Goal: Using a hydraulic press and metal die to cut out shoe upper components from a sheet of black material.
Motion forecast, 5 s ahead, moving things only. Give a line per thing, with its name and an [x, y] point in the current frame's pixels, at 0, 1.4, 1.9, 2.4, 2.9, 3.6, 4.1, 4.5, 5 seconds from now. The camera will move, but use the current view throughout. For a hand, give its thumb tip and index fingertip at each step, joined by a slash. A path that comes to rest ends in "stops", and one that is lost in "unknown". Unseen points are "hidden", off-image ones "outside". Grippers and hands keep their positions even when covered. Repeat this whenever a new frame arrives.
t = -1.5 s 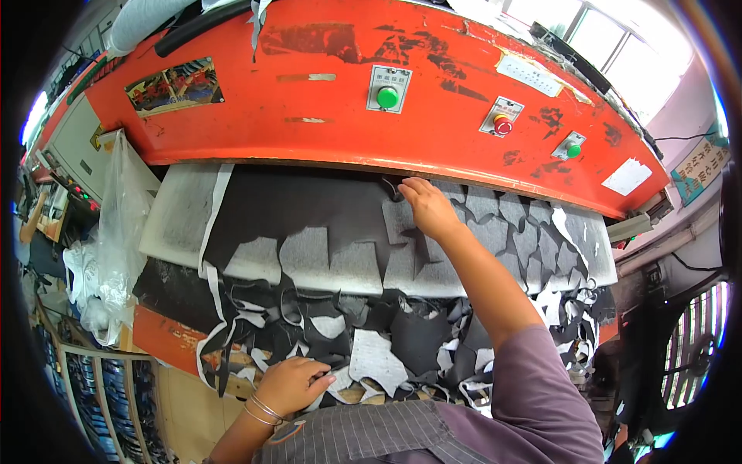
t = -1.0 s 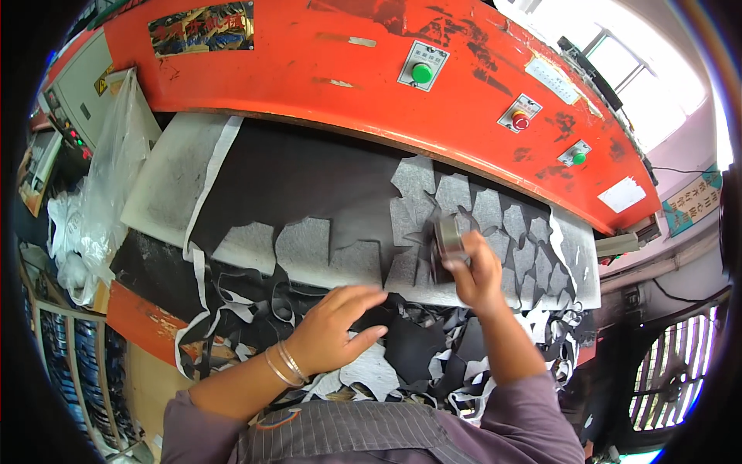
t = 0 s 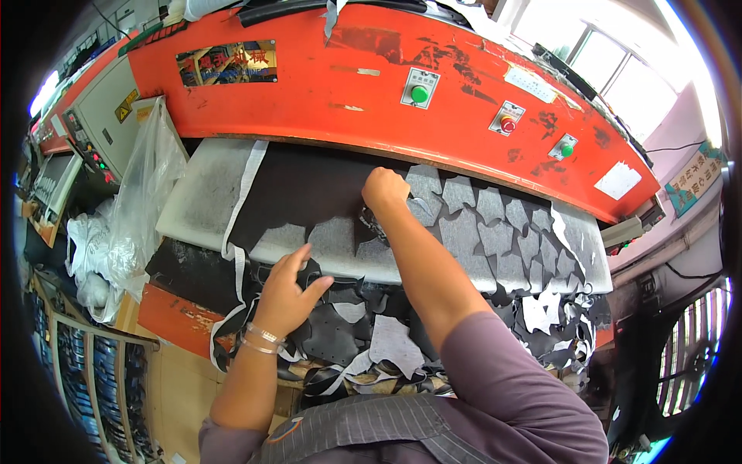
metal cutting die: [377, 218] [387, 194] [386, 196] [385, 198] [383, 202] hidden hidden hidden hidden
left hand: [330, 284]/[306, 249] [362, 226]/[356, 202] [359, 234]/[351, 214] [361, 242]/[353, 216] [356, 230]/[334, 199] [427, 243]/[404, 255] [477, 346]/[463, 340] [416, 358]/[404, 344] [406, 352]/[398, 338]
right hand: [374, 183]/[379, 183] [396, 217]/[418, 183] [392, 221]/[412, 185] [392, 224]/[413, 186] [449, 199]/[472, 172] [624, 193]/[624, 198] [569, 211]/[567, 192] unknown

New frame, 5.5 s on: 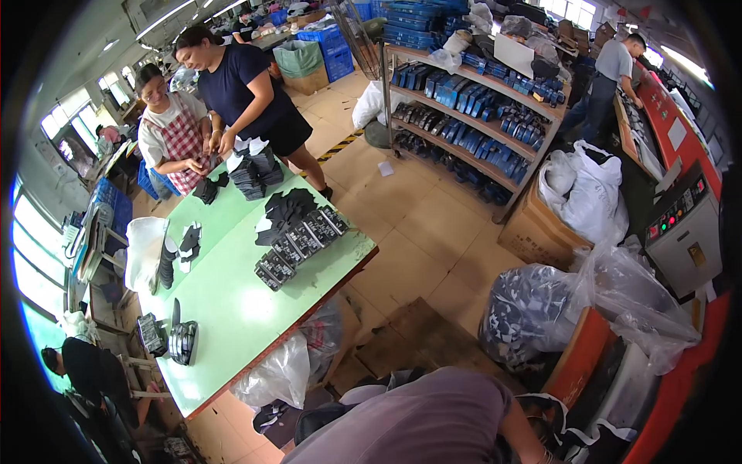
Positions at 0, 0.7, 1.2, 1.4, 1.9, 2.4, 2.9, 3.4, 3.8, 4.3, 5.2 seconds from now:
left hand: outside outside outside outside/[536, 463] outside outside outside outside outside [558, 452]/[574, 427] outside

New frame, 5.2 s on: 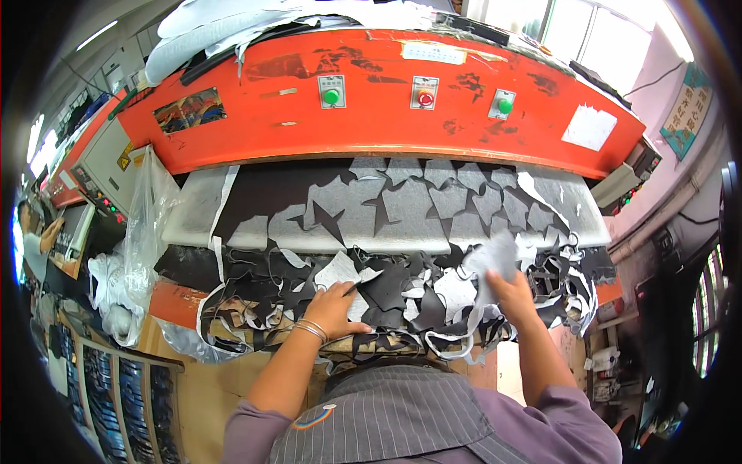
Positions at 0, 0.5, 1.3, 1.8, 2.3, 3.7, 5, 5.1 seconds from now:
stack of black cut shoe pieces: hidden [370, 300] [379, 291] [306, 244] [369, 294] [386, 353] [365, 412] [337, 438]
bunch of black and grey cut pieces: hidden hidden [496, 270] [517, 265] [465, 262] hidden hidden hidden
dark grey cut shoe pieces: [493, 260] [401, 263] hidden hidden hidden hidden hidden hidden
left hand: [365, 329]/[353, 287] [333, 300]/[336, 289] [369, 291]/[350, 276] [292, 252]/[294, 236] [361, 296]/[346, 281] [370, 363]/[370, 344] [361, 425]/[334, 411] [335, 449]/[325, 441]
right hand: [483, 276]/[482, 274] [392, 278]/[392, 267] [495, 279]/[510, 269] [516, 268]/[513, 262] [475, 275]/[476, 256] [525, 261]/[529, 245] [364, 356]/[344, 351] [345, 328]/[335, 317]

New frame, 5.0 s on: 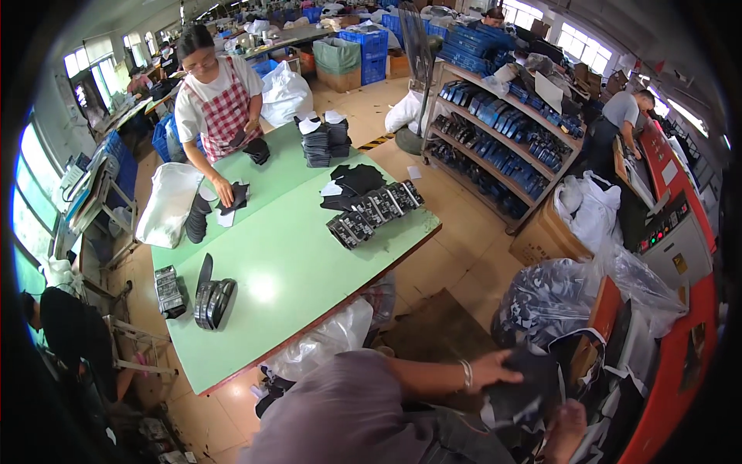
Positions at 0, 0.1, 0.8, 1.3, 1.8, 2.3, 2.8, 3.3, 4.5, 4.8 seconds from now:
metal cutting die: hidden hidden hidden hidden hidden outside [627, 419] [630, 428] [646, 418] [633, 431]
black material sheet: [646, 405] [646, 405] [646, 405] [646, 405] [646, 405] [635, 386] [628, 384] stops
stack of black cut shoe pieces: [522, 389] [487, 339] [298, 195] [298, 195] hidden hidden hidden hidden hidden hidden
left hand: [520, 381]/[527, 362] [485, 332]/[483, 323] [327, 214]/[320, 213] [552, 408]/[553, 407] [597, 365]/[596, 361] [614, 389]/[615, 382] [615, 377]/[613, 376] [622, 390]/[623, 386] [622, 403]/[634, 393] [613, 418]/[628, 411]
right hand: [561, 412]/[567, 399] [579, 407]/[581, 402] [563, 442]/[572, 446] [564, 453]/[575, 455] outside outside [606, 443]/[598, 447] [609, 446]/[603, 451] [621, 434]/[618, 437] [609, 446]/[603, 449]

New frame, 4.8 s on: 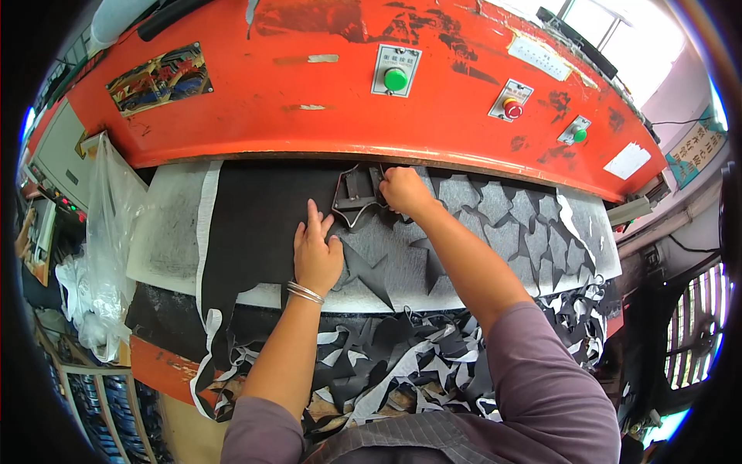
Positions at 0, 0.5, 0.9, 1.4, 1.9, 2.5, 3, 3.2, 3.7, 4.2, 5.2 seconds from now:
metal cutting die: [359, 193] [361, 187] [369, 187] [371, 186] [369, 187] hidden hidden hidden hidden [374, 199] [300, 387]
left hand: [329, 238]/[305, 200] [335, 233]/[308, 193] [342, 238]/[323, 196] [338, 233]/[319, 194] [339, 231]/[323, 192] [363, 220]/[356, 196] [392, 373]/[374, 377] [374, 446]/[364, 442] [372, 437]/[355, 438] [409, 395]/[410, 355] [267, 388]/[275, 378]
right hand: [379, 183]/[386, 192] [400, 214]/[405, 180] [401, 215]/[408, 182] [405, 213]/[418, 179] [403, 216]/[409, 183] [573, 198]/[578, 184] [543, 319]/[546, 299] outside/[403, 447] [411, 442]/[400, 424] [349, 235]/[354, 226] [324, 415]/[311, 398]

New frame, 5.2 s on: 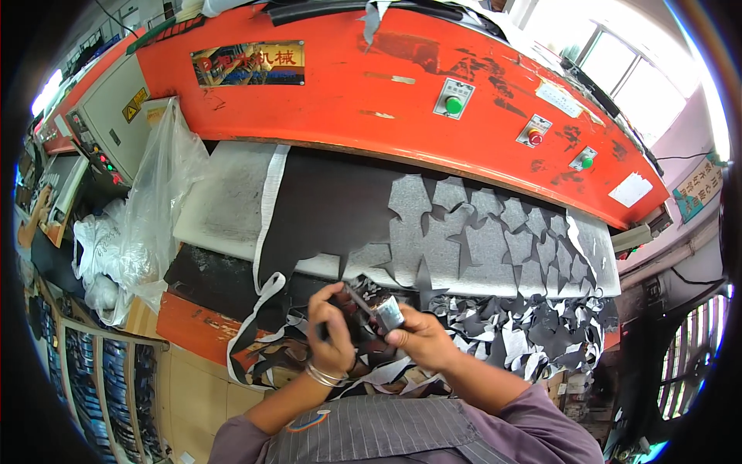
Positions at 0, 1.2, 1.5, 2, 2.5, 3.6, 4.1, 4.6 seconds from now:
metal cutting die: [369, 313] [368, 199] [371, 196] [368, 200] hidden hidden [355, 208] [386, 246]
left hand: [341, 311]/[343, 309] [357, 231]/[344, 208] [358, 230]/[345, 207] [359, 232]/[343, 209] [432, 206]/[423, 192] [341, 388]/[327, 388] [326, 231]/[326, 223] [384, 291]/[374, 242]
right hand: [386, 337]/[376, 324] [383, 223]/[394, 207] [390, 222]/[398, 205] [383, 225]/[393, 207] [591, 191]/[592, 186] [378, 420]/[383, 398] [334, 228]/[353, 216] [404, 254]/[393, 237]

